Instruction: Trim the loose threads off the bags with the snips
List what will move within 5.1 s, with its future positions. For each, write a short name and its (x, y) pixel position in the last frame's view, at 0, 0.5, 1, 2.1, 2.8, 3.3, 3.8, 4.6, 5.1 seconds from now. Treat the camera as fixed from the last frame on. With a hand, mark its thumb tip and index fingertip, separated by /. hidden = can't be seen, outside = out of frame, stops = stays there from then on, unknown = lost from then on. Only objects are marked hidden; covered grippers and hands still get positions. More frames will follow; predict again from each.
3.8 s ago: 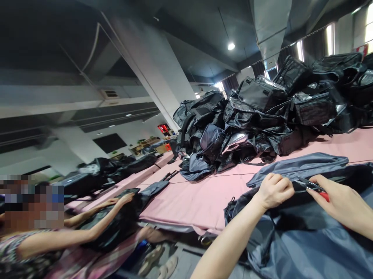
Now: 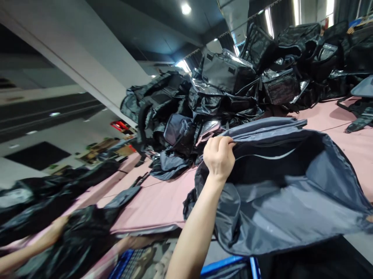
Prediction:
camouflage backpack with grey lining: (280, 190) (277, 175) (278, 176) (283, 173) (283, 177) (282, 176) (278, 175) stops
red-handled thread snips: hidden (331, 213) (305, 194) (321, 196) (316, 222) (317, 212) (320, 209) (305, 201) (301, 201)
left hand: (231, 140)/(233, 143) (269, 203)/(271, 207) (271, 211)/(268, 195) (277, 203)/(280, 216) (287, 209)/(296, 222) (286, 209)/(294, 222) (266, 207)/(270, 217) (279, 205)/(281, 214) (279, 206)/(282, 217)

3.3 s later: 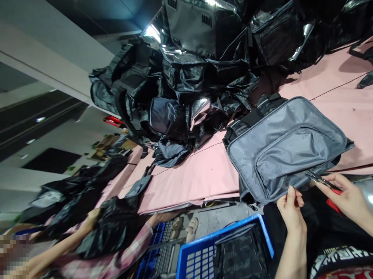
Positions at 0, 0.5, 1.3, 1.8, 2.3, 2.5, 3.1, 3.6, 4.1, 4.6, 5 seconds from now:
camouflage backpack with grey lining: (286, 150) (280, 150) (278, 150) stops
red-handled thread snips: (323, 182) (328, 180) (312, 175) (307, 175) (301, 176) (301, 176) (335, 165) (318, 155) (319, 151) (299, 167) (295, 166)
left hand: (291, 185)/(300, 195) (269, 186)/(274, 193) (283, 181)/(286, 188) (283, 183)/(286, 191) (283, 182)/(288, 192) (283, 182)/(288, 192) (277, 180)/(285, 184) (266, 182)/(271, 185) (269, 174)/(271, 175) stops
right hand: (319, 186)/(322, 184) (322, 185)/(318, 175) (309, 177)/(305, 170) (310, 175)/(307, 174) (303, 175)/(304, 174) (303, 175)/(304, 174) (322, 170)/(317, 158) (323, 153)/(313, 151) (317, 151)/(314, 149) (301, 168)/(295, 165) (299, 166)/(289, 167)

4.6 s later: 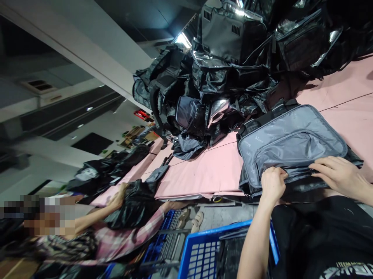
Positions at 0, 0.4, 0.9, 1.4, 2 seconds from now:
red-handled thread snips: (315, 170) (310, 169) (305, 168) (299, 170) (304, 168)
right hand: (317, 172)/(311, 168) (315, 168)/(305, 169) (304, 165)/(303, 167) (301, 166)/(299, 166) (303, 164)/(304, 166)

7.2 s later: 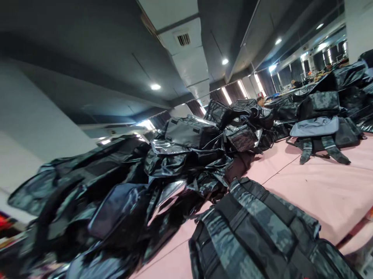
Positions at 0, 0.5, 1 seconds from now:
camouflage backpack with grey lining: hidden (271, 265) (278, 257)

